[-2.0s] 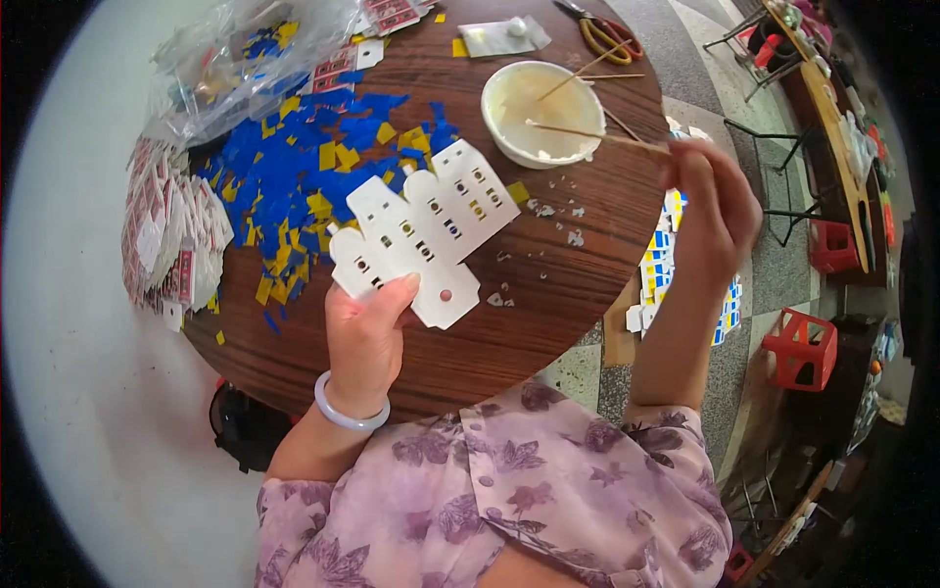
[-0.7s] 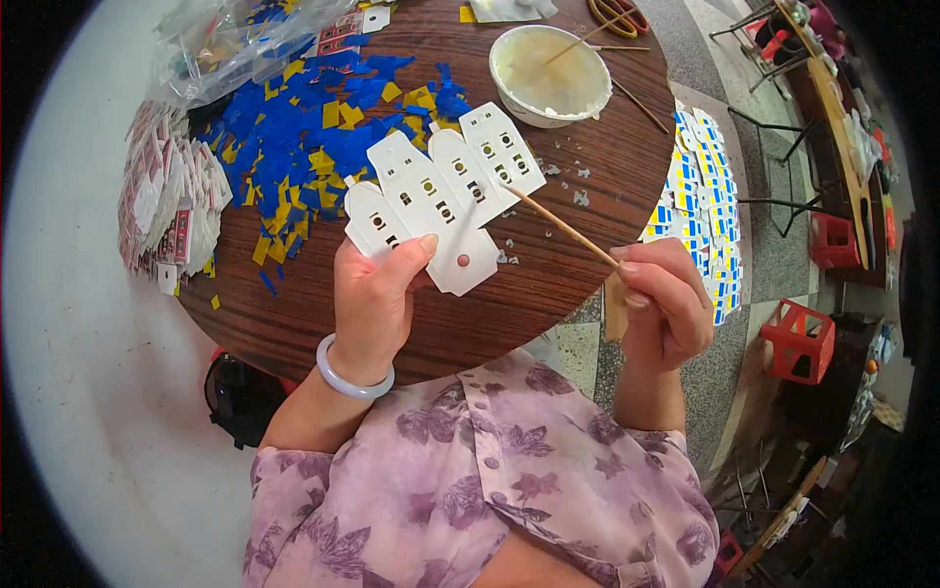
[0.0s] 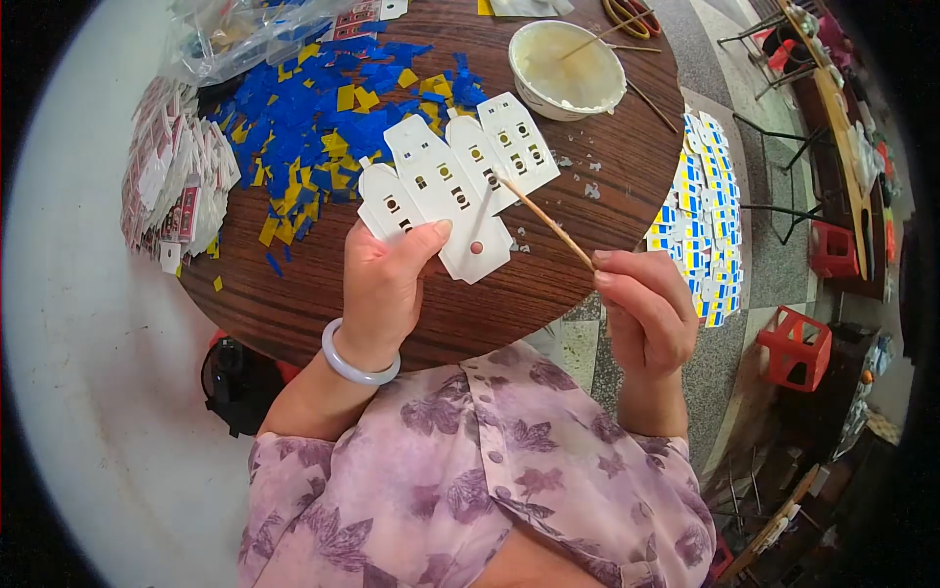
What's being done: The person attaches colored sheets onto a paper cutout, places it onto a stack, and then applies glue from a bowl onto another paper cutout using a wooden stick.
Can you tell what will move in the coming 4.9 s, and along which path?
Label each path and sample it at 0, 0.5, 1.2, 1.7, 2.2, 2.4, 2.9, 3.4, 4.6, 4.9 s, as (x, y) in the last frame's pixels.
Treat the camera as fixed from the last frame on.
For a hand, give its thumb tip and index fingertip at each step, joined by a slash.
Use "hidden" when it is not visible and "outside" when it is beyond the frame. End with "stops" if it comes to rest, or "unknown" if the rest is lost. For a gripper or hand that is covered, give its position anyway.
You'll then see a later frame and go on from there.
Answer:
wooden glue stick: (548, 223) (554, 217) (538, 220) (551, 213) (550, 236) (546, 215) (557, 222) (629, 77) (582, 185) (562, 177)
right hand: (598, 287)/(606, 274) (607, 275)/(614, 262) (595, 276)/(603, 264) (603, 267)/(612, 256) (607, 279)/(613, 270) (605, 264)/(611, 254) (627, 268)/(625, 251) (670, 77)/(667, 70) (682, 201)/(666, 181) (654, 194)/(640, 177)

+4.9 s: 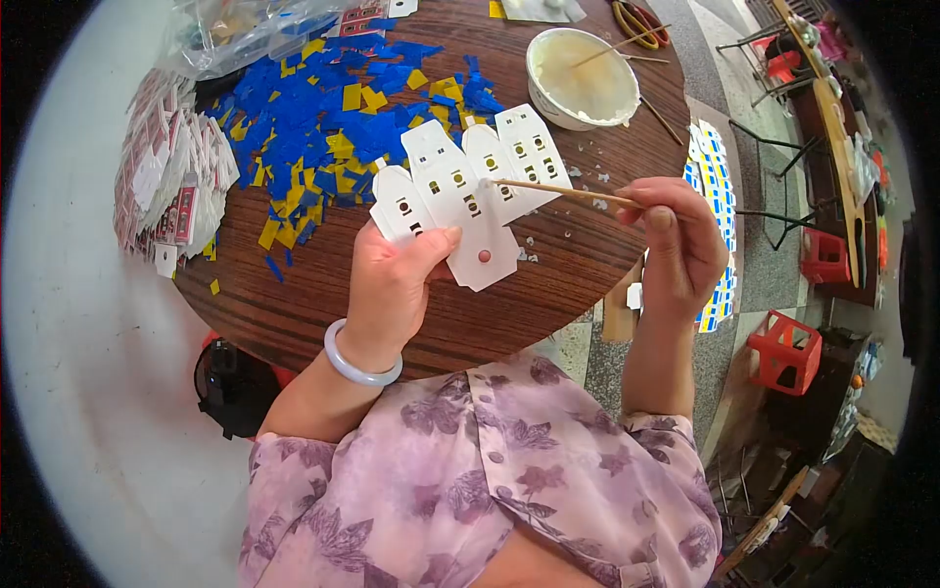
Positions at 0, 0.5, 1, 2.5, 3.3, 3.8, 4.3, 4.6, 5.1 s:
wooden glue stick: (568, 191) (576, 216) (586, 219) (584, 229) (549, 225) (547, 223) (526, 232) (534, 229) (537, 231)
right hand: (658, 211)/(644, 193) (666, 231)/(656, 219) (664, 243)/(658, 232) (656, 266)/(655, 253) (627, 262)/(624, 247) (627, 266)/(619, 248) (606, 283)/(602, 264) (601, 282)/(603, 267) (603, 286)/(608, 271)

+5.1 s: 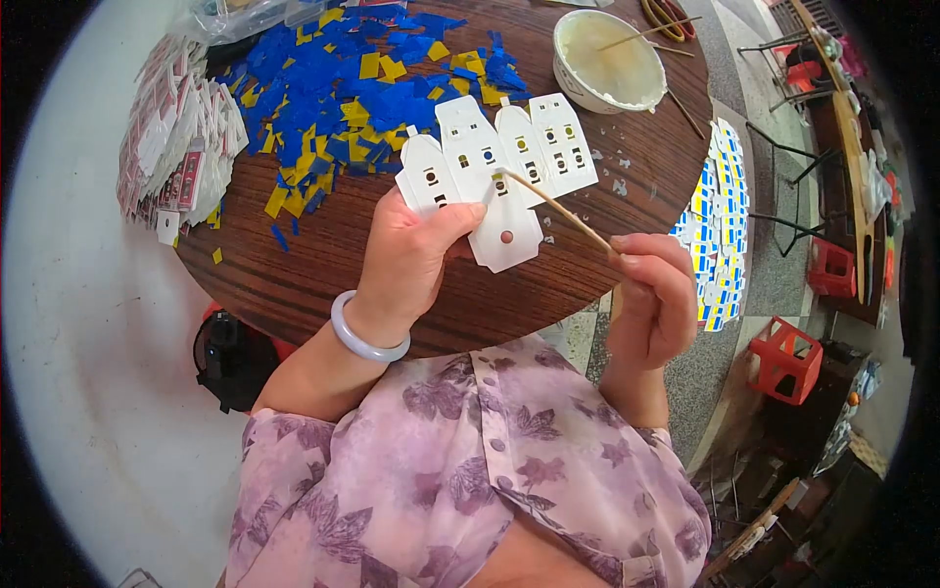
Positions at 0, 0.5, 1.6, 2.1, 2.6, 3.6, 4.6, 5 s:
white die-cut paper cutout: (495, 176) (492, 179) (495, 177) (495, 176) (494, 178) (478, 135) (504, 175) (506, 182)
wooden glue stick: (561, 210) (550, 232) (566, 233) (571, 231) (579, 228) (654, 79) (558, 205) (559, 203)
left hand: (476, 207)/(483, 167) (468, 199)/(478, 165) (471, 198)/(482, 165) (470, 200)/(479, 163) (469, 201)/(480, 164) (453, 179)/(460, 175) (428, 179)/(476, 176) (434, 180)/(475, 180)
right hand: (625, 272)/(631, 257) (622, 290)/(625, 272) (638, 285)/(637, 265) (652, 269)/(644, 252) (662, 260)/(652, 245) (688, 61)/(692, 62) (660, 206)/(640, 190) (656, 204)/(638, 188)

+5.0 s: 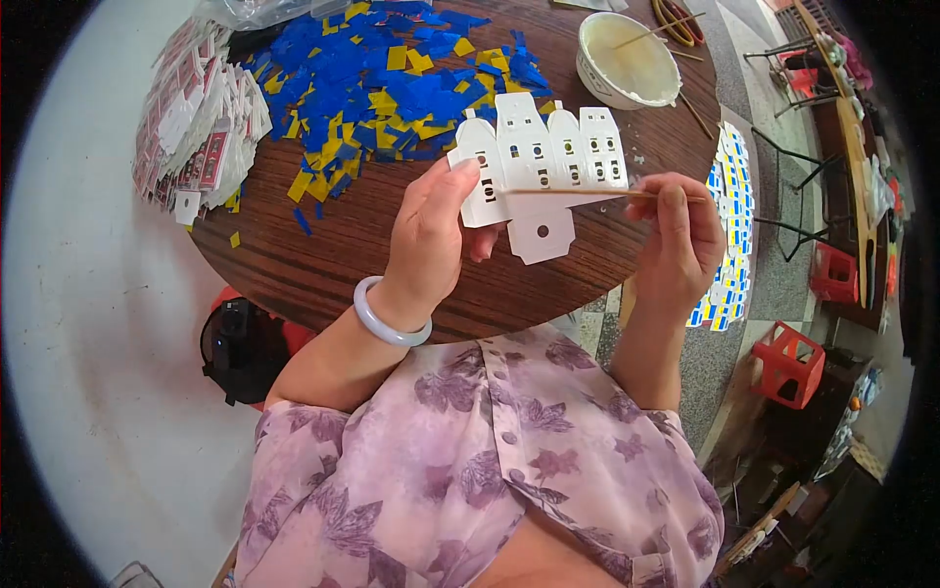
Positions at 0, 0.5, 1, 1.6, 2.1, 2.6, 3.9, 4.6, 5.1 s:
wooden glue stick: (585, 191) (589, 196) (579, 186) (578, 200) (579, 208) (560, 237) (572, 229) (570, 239) (611, 218)
right hand: (674, 193)/(657, 179) (675, 195)/(660, 184) (664, 189)/(649, 176) (663, 226)/(653, 209) (650, 249)/(652, 235) (621, 285)/(627, 273) (642, 278)/(643, 262) (640, 278)/(643, 263) (694, 264)/(688, 246)

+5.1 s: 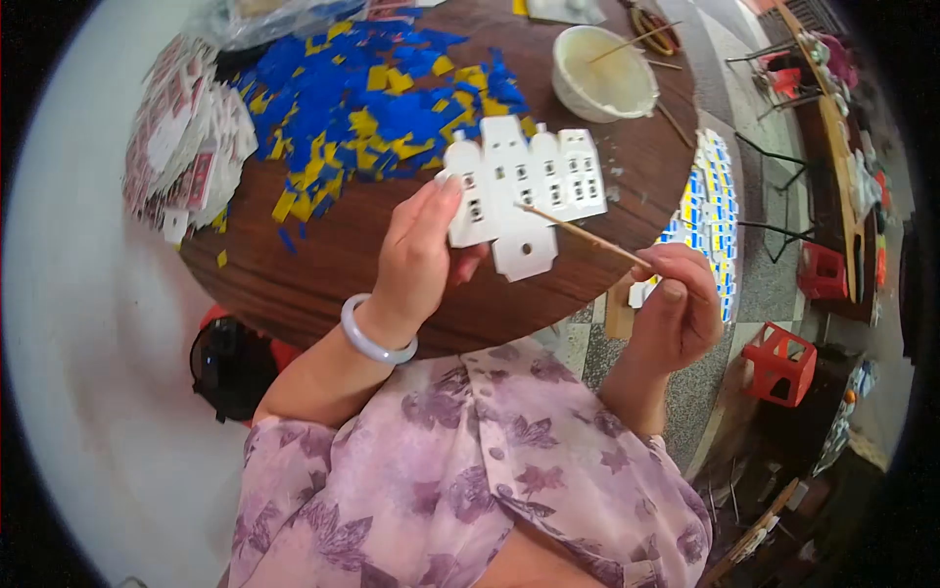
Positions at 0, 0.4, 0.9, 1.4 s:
white die-cut paper cutout: (521, 191) (510, 163) (497, 144) (502, 162)
wooden glue stick: (586, 234) (654, 84) (683, 114) (570, 196)
left hand: (450, 184)/(485, 195) (437, 173)/(475, 181) (425, 163)/(465, 173) (431, 171)/(477, 182)
right hand: (670, 275)/(664, 257) (682, 89)/(683, 86) (753, 147)/(744, 134) (668, 222)/(654, 201)

